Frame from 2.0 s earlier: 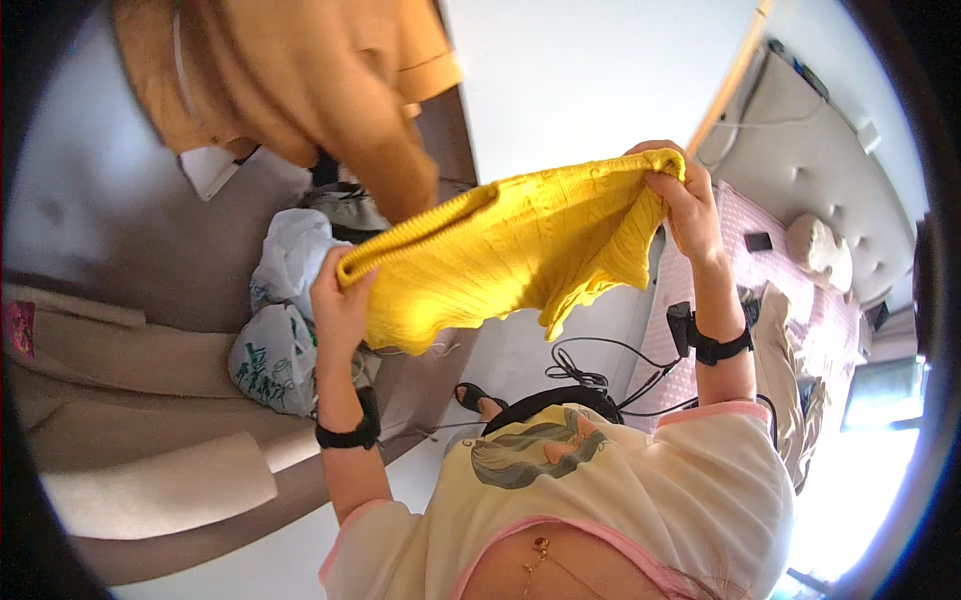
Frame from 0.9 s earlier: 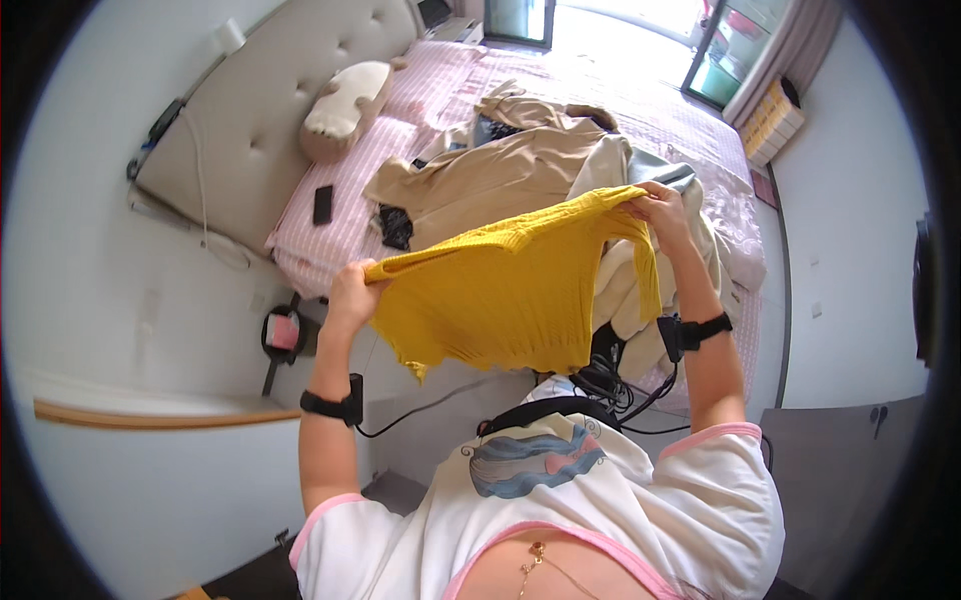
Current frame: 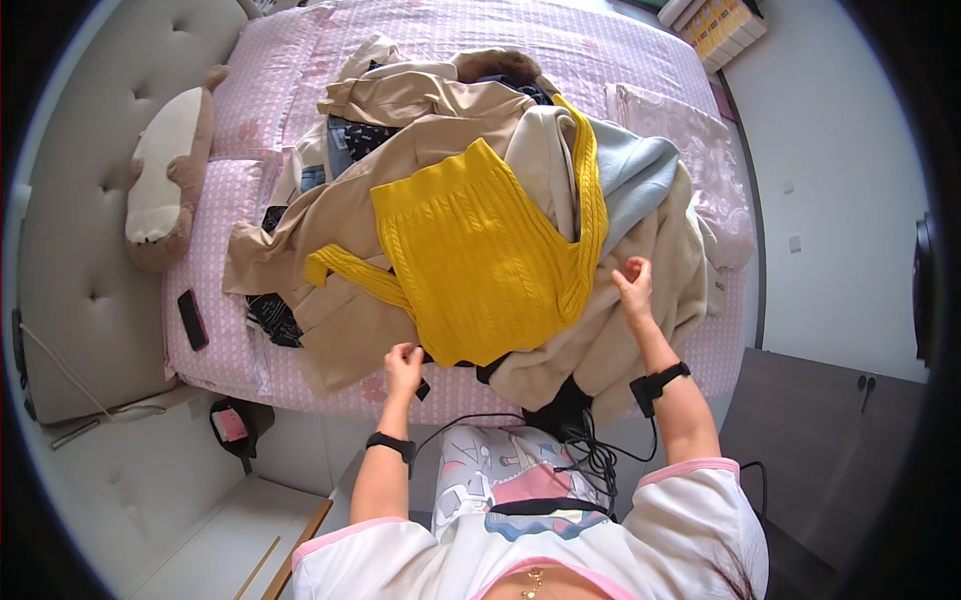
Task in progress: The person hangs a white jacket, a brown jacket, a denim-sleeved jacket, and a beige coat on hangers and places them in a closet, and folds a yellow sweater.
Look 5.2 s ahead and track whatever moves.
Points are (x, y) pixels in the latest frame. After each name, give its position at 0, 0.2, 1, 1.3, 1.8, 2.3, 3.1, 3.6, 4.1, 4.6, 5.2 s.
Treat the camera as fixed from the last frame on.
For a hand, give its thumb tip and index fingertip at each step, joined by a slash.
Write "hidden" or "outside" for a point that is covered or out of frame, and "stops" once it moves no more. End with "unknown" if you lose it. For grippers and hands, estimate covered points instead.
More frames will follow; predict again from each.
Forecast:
yellow cable-knit sweater: (478, 258) (471, 259) (464, 259) (468, 255) (470, 261) (471, 259) (447, 232) (443, 227) (434, 228) (421, 269) (360, 561)
left hand: (422, 349)/(411, 345) (363, 315)/(359, 319) (293, 361)/(286, 354) (474, 361)/(477, 333) (399, 341)/(390, 340) (426, 348)/(411, 342) (398, 280)/(354, 248) (355, 264)/(331, 268) (389, 272)/(388, 269) (372, 313)/(388, 293) (380, 562)/(372, 534)
right hand: (613, 271)/(627, 259) (587, 214)/(611, 196) (539, 309)/(519, 293) (554, 322)/(544, 308) (540, 296)/(572, 271) (573, 293)/(586, 284) (501, 196)/(509, 152) (521, 162)/(539, 151) (495, 204)/(499, 188) (528, 236)/(516, 204) (348, 524)/(310, 486)

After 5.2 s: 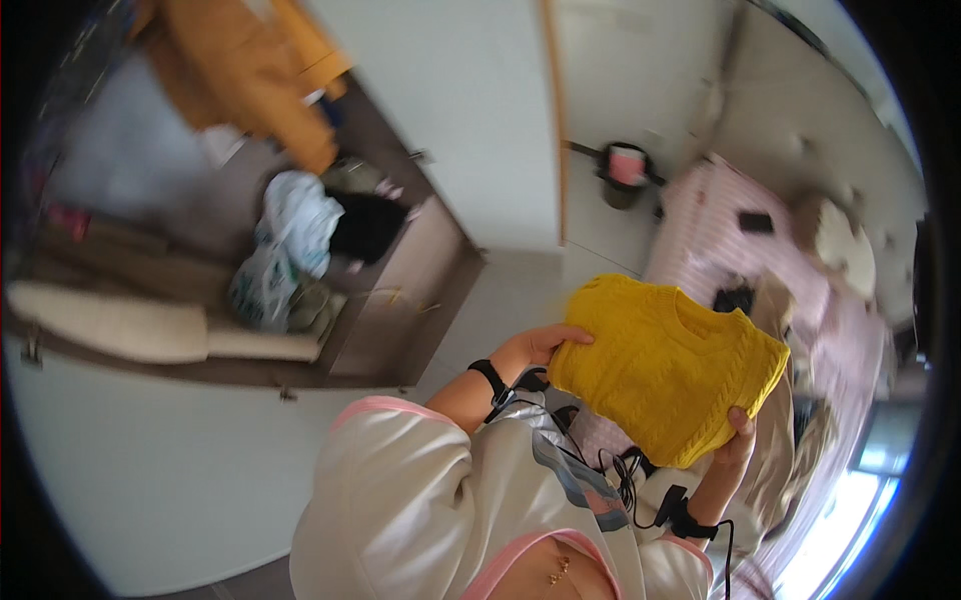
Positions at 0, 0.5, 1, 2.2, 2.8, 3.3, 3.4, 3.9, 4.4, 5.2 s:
yellow cable-knit sweater: (665, 367) (420, 302) (275, 238) (261, 254) (281, 223) (281, 223) (281, 223) hidden hidden hidden
left hand: (588, 336)/(603, 336) (433, 319)/(448, 313) (306, 269)/(311, 263) (275, 290)/(265, 291) (361, 234)/(347, 219) unknown
right hand: (734, 411)/(734, 373) (532, 297)/(532, 280) (369, 240)/(377, 230) (210, 194)/(196, 209) (257, 212)/(186, 173) (571, 523)/(562, 589) (594, 522)/(641, 599) unknown

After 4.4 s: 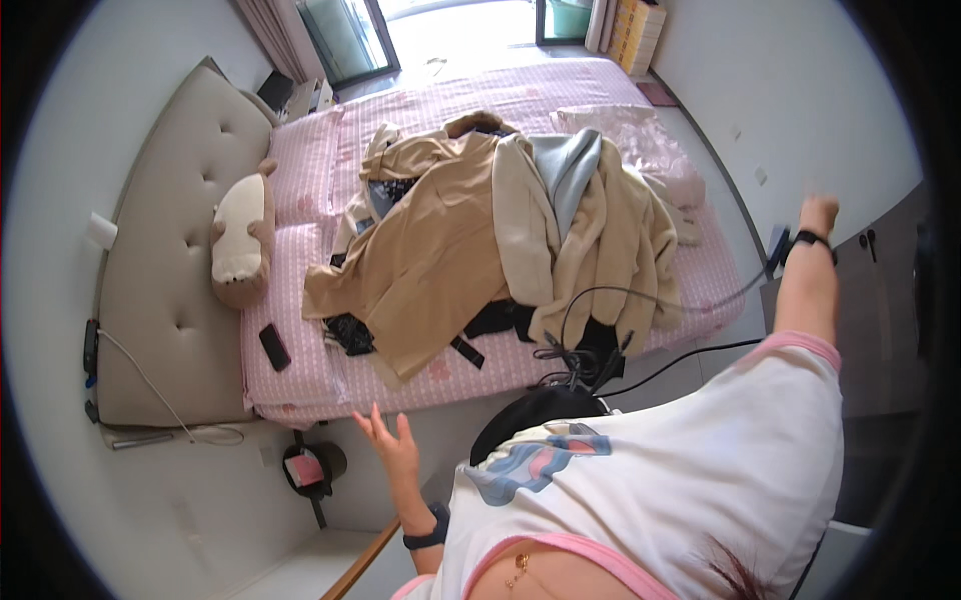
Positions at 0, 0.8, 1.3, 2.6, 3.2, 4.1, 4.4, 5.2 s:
cream hooded jacket with denim panels: (375, 183) (375, 183) (375, 183) (375, 183) (375, 183) (375, 183) (375, 183) (377, 204)
cream coat with light blue hood: (578, 225) (578, 225) (565, 207) (575, 225) (578, 230) (561, 220) stops
tan trench coat: (428, 252) (428, 252) (428, 252) (428, 252) (428, 252) (403, 268) (411, 288) (389, 292)
left hand: (401, 416)/(376, 402) (456, 399)/(427, 384) (460, 408)/(433, 396) (541, 246)/(500, 250) (546, 281)/(531, 279) (427, 349)/(428, 350) (440, 351)/(441, 351) (413, 329)/(413, 329)
right hand: (811, 185)/(815, 198) (526, 230)/(526, 213) (520, 198)/(529, 192) (548, 286)/(552, 276) (522, 239)/(510, 229) (413, 256)/(406, 244) (437, 283)/(435, 276) (443, 230)/(440, 224)

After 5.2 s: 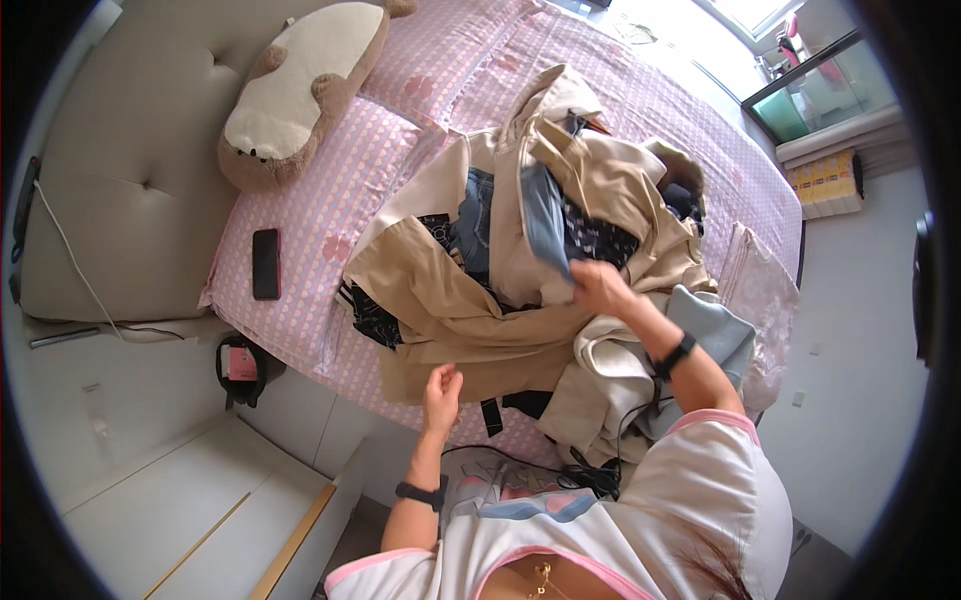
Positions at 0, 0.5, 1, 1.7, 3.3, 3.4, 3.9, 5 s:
cream hooded jacket with denim panels: (536, 210) (573, 319) (591, 381) (747, 515) outside outside outside outside
left hand: (458, 374)/(454, 365) (570, 314)/(566, 307) (629, 473)/(643, 430) (691, 406)/(680, 389) outside outside outside outside
right hand: (576, 291)/(579, 282) (611, 458)/(607, 445) (646, 400)/(644, 364) unknown

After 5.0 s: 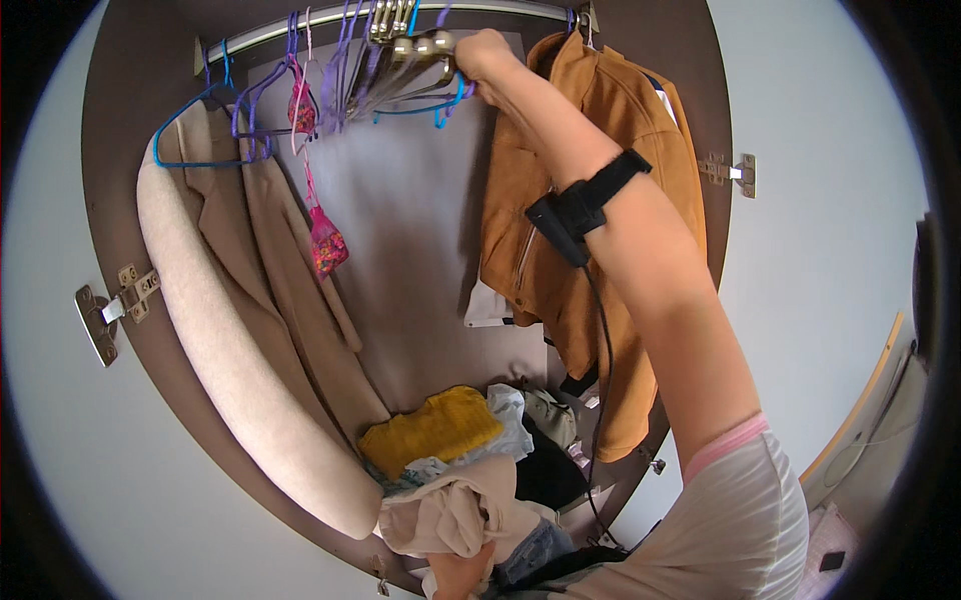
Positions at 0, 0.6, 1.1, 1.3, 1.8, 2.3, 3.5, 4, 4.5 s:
cream hooded jacket with denim panels: (473, 517) (491, 518) (520, 509) (523, 520) (509, 510) (538, 501) (460, 463) (495, 473) (518, 459)
purple plastic hanger: (468, 87) (576, 117) (612, 389) (626, 440) (626, 506) (578, 504) (538, 349) (523, 424) (501, 393)
left hand: (483, 540)/(445, 517) (508, 536)/(475, 505) (530, 502)/(521, 448) (506, 463)/(504, 462) (478, 441)/(473, 452) (527, 454)/(515, 455) (443, 350)/(407, 346) (431, 416)/(421, 405) (419, 428)/(403, 419)
right hand: (455, 58)/(452, 70) (596, 142)/(590, 142) (641, 382)/(630, 387) (667, 423)/(656, 437) (642, 495)/(638, 501) (581, 485)/(577, 492) (481, 511)/(495, 493) (564, 399)/(557, 407) (614, 317)/(597, 330)

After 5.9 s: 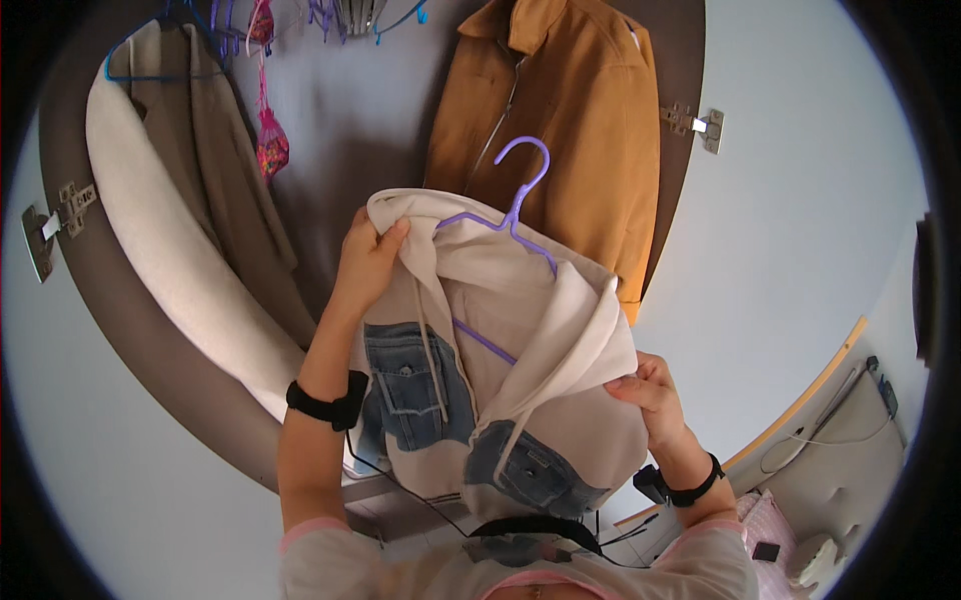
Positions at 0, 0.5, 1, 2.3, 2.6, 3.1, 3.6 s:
cream hooded jacket with denim panels: (488, 352) (527, 248) (501, 173) (518, 166) (521, 163) (515, 170) (516, 185)
purple plastic hanger: (503, 255) (536, 66) outside outside outside outside hidden
left hand: (403, 220)/(401, 211) (438, 181)/(446, 175) (457, 362)/(427, 286) (512, 268)/(514, 219) (546, 277)/(543, 235) (518, 322)/(511, 294) (445, 425)/(444, 409)
right hand: (611, 385)/(595, 365) (656, 117)/(644, 117) outside/(553, 2) (568, 12)/(579, 5) (580, 16)/(594, 8) (524, 122)/(529, 72) (516, 357)/(505, 321)

